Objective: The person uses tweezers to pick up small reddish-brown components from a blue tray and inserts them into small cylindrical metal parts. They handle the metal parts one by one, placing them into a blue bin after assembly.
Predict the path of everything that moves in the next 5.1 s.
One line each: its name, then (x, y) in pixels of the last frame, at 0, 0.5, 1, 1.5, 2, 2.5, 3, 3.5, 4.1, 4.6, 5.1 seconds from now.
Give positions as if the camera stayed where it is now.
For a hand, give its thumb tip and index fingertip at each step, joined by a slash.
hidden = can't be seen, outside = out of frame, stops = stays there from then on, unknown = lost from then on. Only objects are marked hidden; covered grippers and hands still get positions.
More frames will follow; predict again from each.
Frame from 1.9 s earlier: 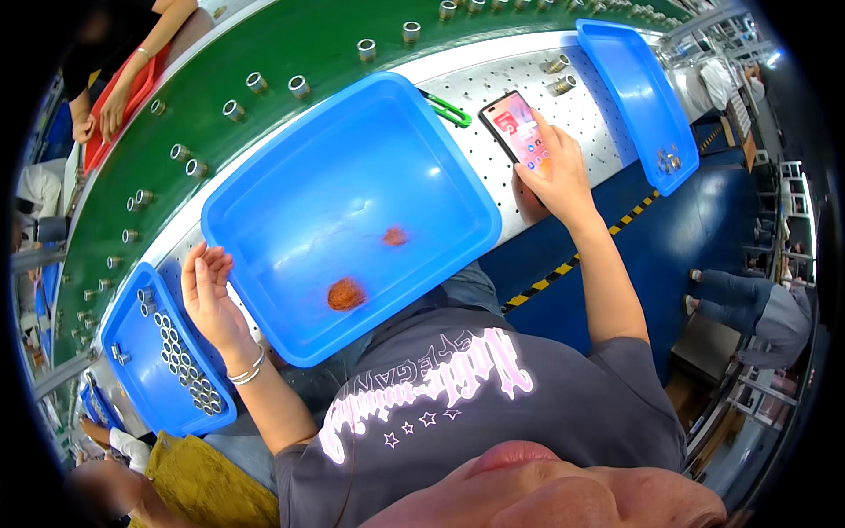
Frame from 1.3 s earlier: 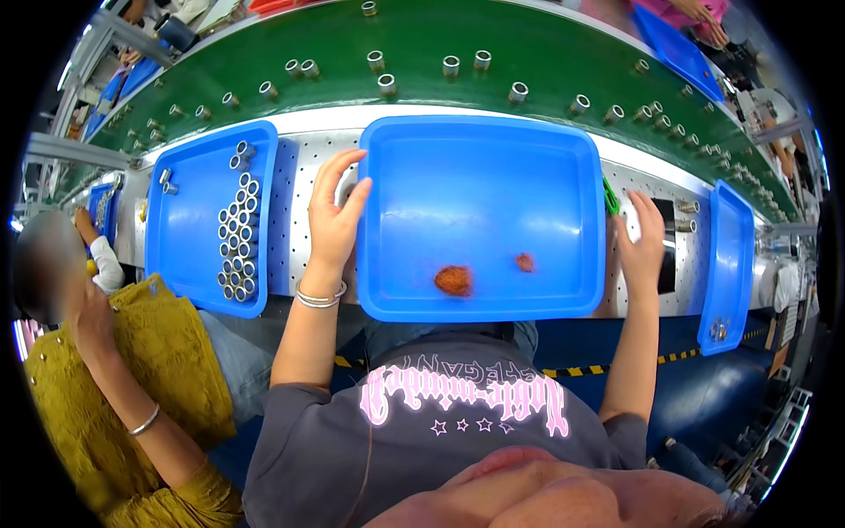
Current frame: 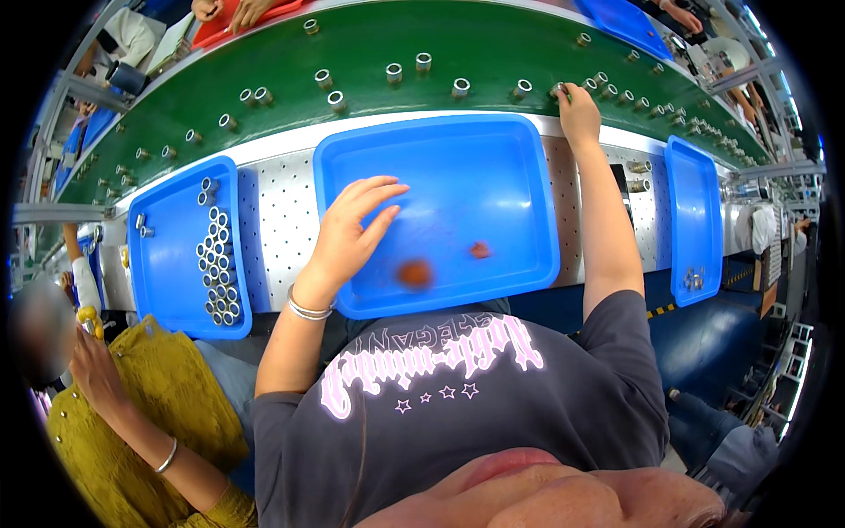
green-handled snips: (565, 92) (460, 178) (434, 195) (462, 176) (462, 186) (466, 175) (469, 171) (451, 157) (505, 131) (491, 139) (440, 188)
cylindrical metal part: (557, 91) (422, 192) (391, 188) (394, 182) (394, 181) (415, 198) (408, 191) (406, 193) (407, 185) (414, 191) (396, 178)
left hand: (391, 210)/(403, 190) (423, 206)/(424, 170) (400, 203)/(395, 170) (390, 189)/(396, 163) (390, 188)/(400, 164) (411, 211)/(410, 169) (398, 200)/(408, 172) (410, 205)/(411, 172) (404, 196)/(406, 165) (415, 202)/(415, 171) (393, 189)/(392, 161)
right hand: (559, 89)/(561, 86) (438, 185)/(429, 186) (407, 198)/(407, 191) (424, 186)/(423, 183) (425, 197)/(425, 196) (437, 191)/(435, 182) (437, 182)/(438, 185) (420, 170)/(419, 173) (488, 124)/(474, 133) (470, 140)/(461, 144) (425, 196)/(427, 175)

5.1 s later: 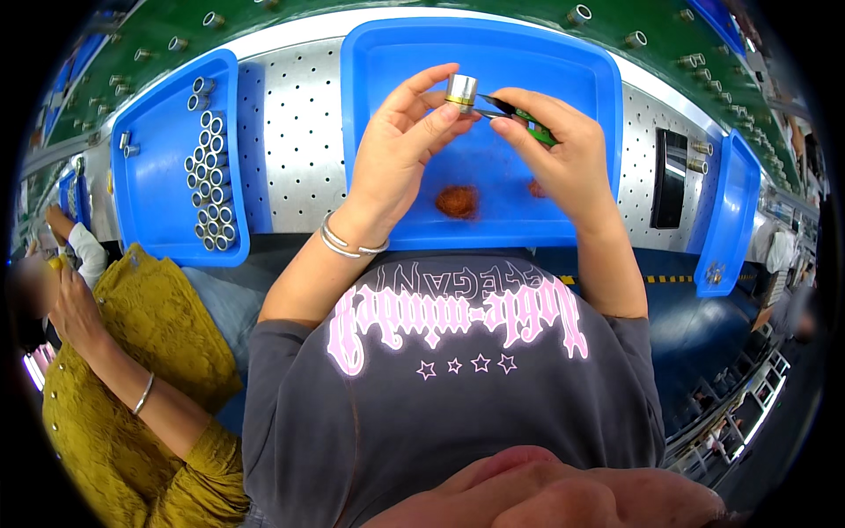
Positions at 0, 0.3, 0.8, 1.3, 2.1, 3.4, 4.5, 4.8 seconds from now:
green-handled snips: (523, 120) (518, 124) (518, 126) (521, 128) (529, 123) (565, 137) (541, 131) (546, 133)
cylindrical metal part: (461, 92) (462, 95) (465, 99) (467, 101) (471, 104) (480, 124) (494, 124) (499, 116)
left hand: (455, 106)/(455, 70) (459, 111)/(456, 73) (464, 114)/(461, 76) (466, 117)/(463, 78) (458, 106)/(466, 80) (477, 135)/(493, 102) (486, 136)/(488, 94) (480, 131)/(478, 118)
right hand: (497, 123)/(501, 98) (494, 122)/(498, 108) (498, 125)/(499, 113) (500, 124)/(499, 115) (509, 125)/(511, 106) (535, 134)/(538, 111) (513, 132)/(508, 124) (512, 131)/(514, 123)

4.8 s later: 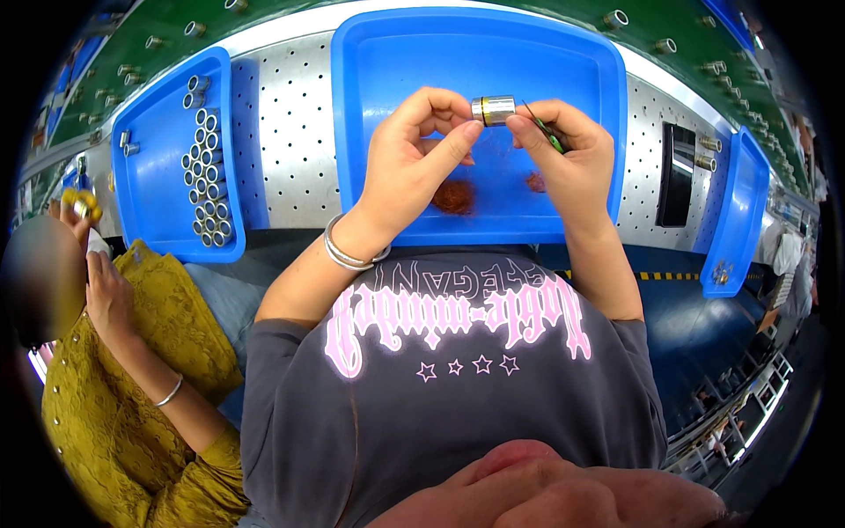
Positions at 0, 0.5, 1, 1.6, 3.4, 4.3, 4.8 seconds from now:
green-handled snips: (544, 129) (533, 137) (531, 138) (528, 130) (540, 116) (524, 135) (531, 128)
cylindrical metal part: (494, 111) (484, 112) (480, 117) (477, 117) (476, 117) (465, 106) (465, 106)
left hand: (473, 127)/(472, 114) (467, 123)/(467, 121) (467, 125)/(460, 127) (463, 124)/(455, 126) (456, 115)/(482, 93) (467, 129)/(461, 79) (467, 129)/(460, 80)
right hand: (507, 127)/(510, 119) (498, 130)/(503, 124) (495, 132)/(503, 128) (492, 130)/(500, 105) (511, 117)/(508, 104) (500, 134)/(504, 119) (504, 130)/(508, 113)

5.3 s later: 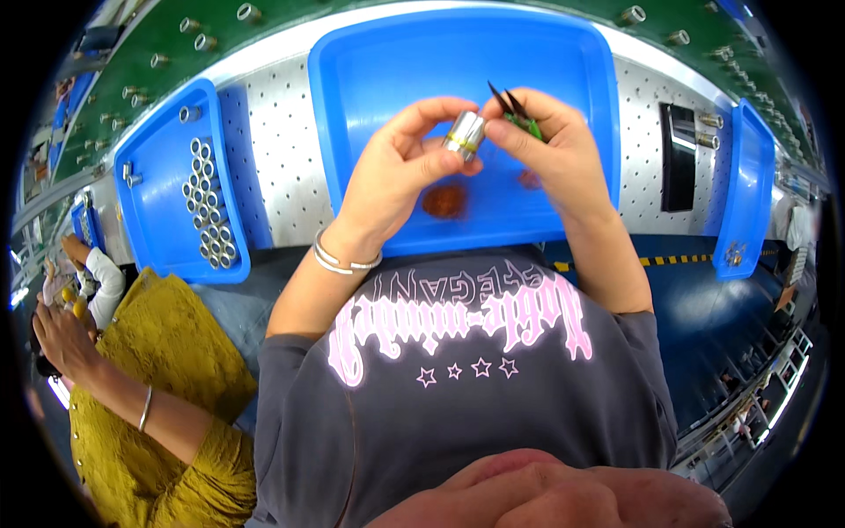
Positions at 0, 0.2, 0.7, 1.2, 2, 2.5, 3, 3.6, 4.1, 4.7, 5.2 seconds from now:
green-handled snips: (516, 116) (521, 107) (495, 61) (138, 104) (57, 155) hidden (405, 115) (479, 163) (486, 165) (565, 136) (585, 147)
cylindrical metal part: (465, 133) (464, 129) (418, 102) (310, 173) (283, 179) (261, 184) (280, 157) (412, 126) (415, 131) (482, 154) (518, 138)
left hand: (461, 155)/(465, 108) (464, 156)/(460, 102) (428, 132)/(398, 91) (337, 189)/(299, 168) (302, 189)/(252, 164) (279, 210)/(239, 177) (275, 202)/(267, 112) (405, 162)/(396, 80) (410, 169)/(398, 86) (467, 177)/(474, 101) (502, 171)/(489, 145)
right hand: (488, 126)/(482, 117) (489, 119)/(477, 108) (474, 76)/(468, 50) (144, 106)/(134, 107) (49, 190)/(51, 193) unknown

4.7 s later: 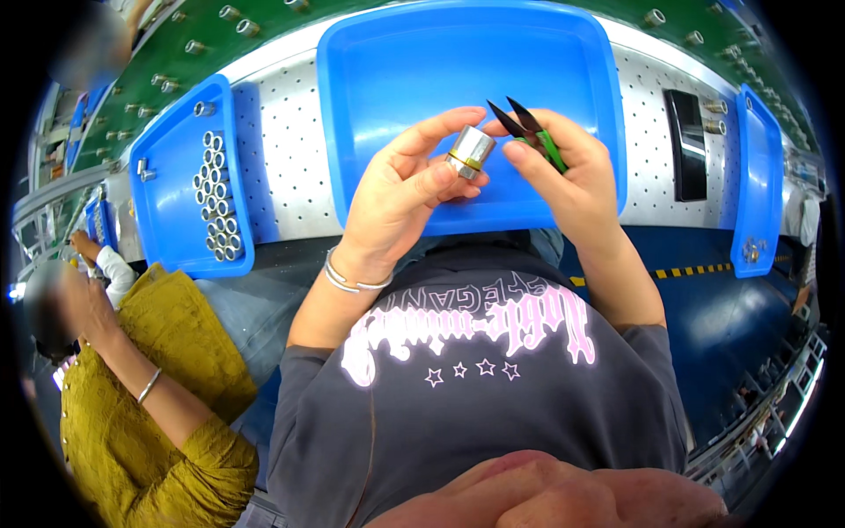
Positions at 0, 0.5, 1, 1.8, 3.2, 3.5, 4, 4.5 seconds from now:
green-handled snips: (532, 135) (559, 146) (548, 160) (540, 168) (519, 180) (535, 154) outside (632, 5)
cylindrical metal part: (469, 152) (503, 142) (494, 150) (485, 156) (474, 142) (468, 140) outside outside
left hand: (450, 164)/(468, 115) (489, 167)/(481, 148) (480, 169)/(473, 164) (470, 168)/(460, 171) (463, 158)/(450, 167) (456, 151)/(443, 156) (468, 157)/(472, 136) (412, 112)/(419, 96)
right hand: (511, 147)/(499, 125) (520, 148)/(523, 142) (507, 162)/(517, 155) (501, 172)/(509, 160) (501, 175)/(482, 149) (494, 157)/(498, 139) outside (629, 6)/(630, 2)

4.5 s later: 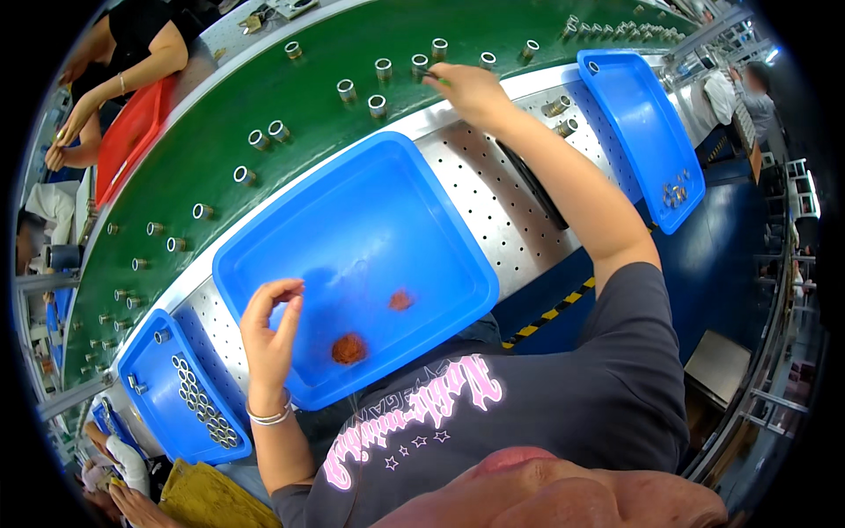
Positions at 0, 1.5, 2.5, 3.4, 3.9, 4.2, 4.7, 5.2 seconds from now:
green-handled snips: (433, 75) (417, 98) (273, 155) (201, 305) (189, 312) (290, 134) (317, 181) (294, 212)
cylindrical metal part: (378, 106) (404, 92) (274, 175) (183, 312) (173, 342) stops
cylindrical metal part: (244, 176) (244, 176) (244, 176) (244, 176) (244, 176) (274, 153) (278, 233) (250, 260)
left hand: (299, 298)/(298, 283) (303, 286)/(300, 260) (342, 278)/(336, 256) (333, 254)/(331, 227) (364, 282)/(357, 247) (343, 288)/(345, 255) (283, 248)/(273, 218) (282, 256)/(266, 223)
right hand: (430, 80)/(432, 72) (410, 105)/(407, 87) (274, 186)/(263, 151) (205, 317)/(189, 305) (196, 321)/(182, 301) (282, 148)/(279, 135) (297, 211)/(300, 206) (269, 238)/(269, 223)

